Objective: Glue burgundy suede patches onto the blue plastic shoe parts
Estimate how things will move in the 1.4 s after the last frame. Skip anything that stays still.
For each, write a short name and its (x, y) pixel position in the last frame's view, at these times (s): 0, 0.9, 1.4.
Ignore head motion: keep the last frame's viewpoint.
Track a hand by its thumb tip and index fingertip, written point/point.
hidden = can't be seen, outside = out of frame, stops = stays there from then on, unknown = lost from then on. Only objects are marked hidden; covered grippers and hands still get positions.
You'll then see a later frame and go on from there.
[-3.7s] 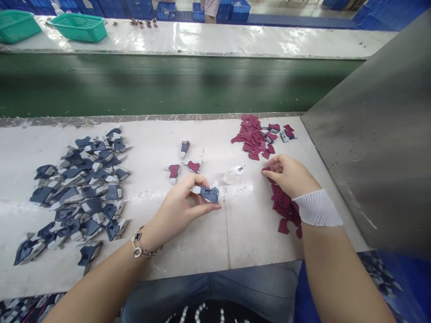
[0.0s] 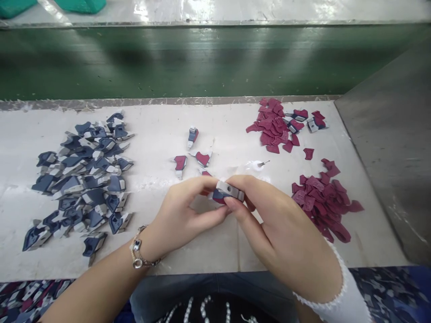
blue and grey plastic shoe part: (228, 193) (224, 199) (221, 214)
left hand: (226, 206)/(224, 194) (237, 217)/(241, 211) (218, 193)/(226, 227)
right hand: (230, 199)/(223, 201) (234, 209)/(228, 216) (224, 189)/(227, 210)

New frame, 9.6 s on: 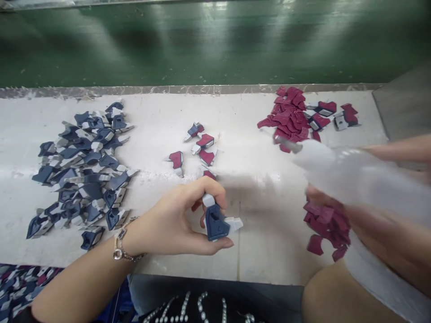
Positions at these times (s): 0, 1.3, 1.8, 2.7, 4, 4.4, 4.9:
translucent glue bottle: (357, 179) (260, 166) stops
blue and grey plastic shoe part: (217, 222) (219, 203) (212, 195) (219, 198) (218, 199) (217, 199) (219, 203)
burgundy suede patch: hidden (303, 193) (238, 217) (224, 202) (221, 203) (218, 206) (216, 213)
left hand: (225, 244)/(220, 212) (235, 217)/(220, 197) (224, 208)/(214, 192) (229, 214)/(223, 198) (225, 209)/(224, 198) (225, 212)/(222, 202) (220, 215)/(217, 207)
right hand: (322, 187)/(350, 153) (298, 193)/(294, 188) (238, 231)/(234, 227) (231, 203)/(238, 186) (227, 200)/(233, 187) (230, 196)/(228, 186) (230, 204)/(222, 204)

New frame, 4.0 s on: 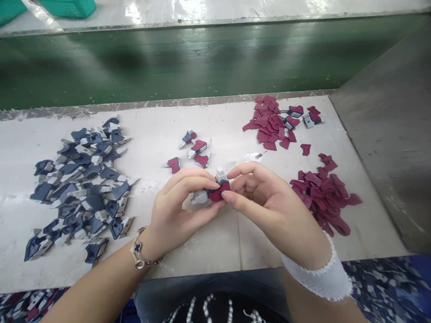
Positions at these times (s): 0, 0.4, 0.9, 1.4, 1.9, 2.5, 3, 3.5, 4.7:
blue and grey plastic shoe part: (215, 190) (215, 190) (217, 192) (219, 196) (220, 200) (217, 199) (217, 202) (220, 210) (188, 169)
burgundy suede patch: (218, 193) (217, 195) (215, 200) (218, 203) (219, 205) (220, 208) (217, 202) (220, 211) (187, 166)
left hand: (222, 200)/(221, 188) (222, 202)/(219, 191) (219, 205)/(215, 195) (226, 206)/(220, 196) (236, 224)/(226, 209) (232, 224)/(232, 199) (229, 224)/(234, 205) (232, 230)/(234, 218) (128, 188)/(123, 188)
right hand: (223, 190)/(227, 180) (225, 186)/(223, 179) (226, 192)/(219, 192) (227, 198)/(219, 193) (224, 202)/(227, 213) (229, 213)/(212, 195) (226, 191)/(225, 211) (227, 205)/(230, 226) (237, 171)/(238, 160)

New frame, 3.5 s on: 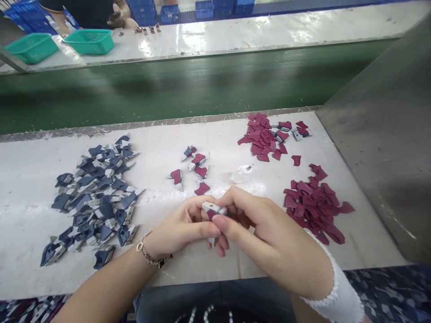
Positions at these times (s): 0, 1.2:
blue and grey plastic shoe part: (213, 214) (189, 179)
burgundy suede patch: (213, 214) (188, 177)
left hand: (223, 231)/(227, 222) (137, 197)/(132, 197)
right hand: (218, 209)/(222, 227) (232, 181)/(233, 171)

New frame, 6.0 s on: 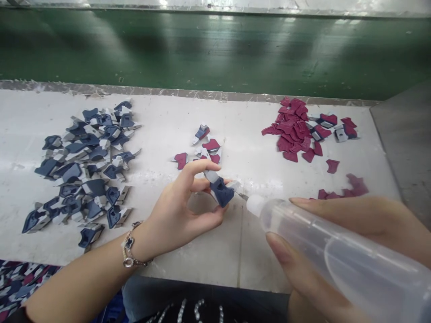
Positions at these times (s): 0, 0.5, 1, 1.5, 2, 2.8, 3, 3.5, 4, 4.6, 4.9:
translucent glue bottle: hidden (364, 211) (257, 178) stops
blue and grey plastic shoe part: (221, 189) (219, 192) (228, 204) (229, 203) (226, 205) (229, 212) (228, 212) (235, 209) (236, 218) (235, 216) (236, 220)
burgundy suede patch: hidden hidden hidden (331, 196) (242, 230) (235, 216) (230, 218) (228, 219) (237, 230) (237, 226) (239, 226)
left hand: (223, 206)/(221, 170) (227, 206)/(223, 184) (238, 221)/(232, 197) (238, 222)/(233, 198) (235, 215)/(226, 202) (238, 224)/(237, 212) (235, 223)/(235, 212) (232, 218)/(233, 203) (243, 237)/(225, 234) (245, 243)/(244, 235) (249, 242)/(247, 245)

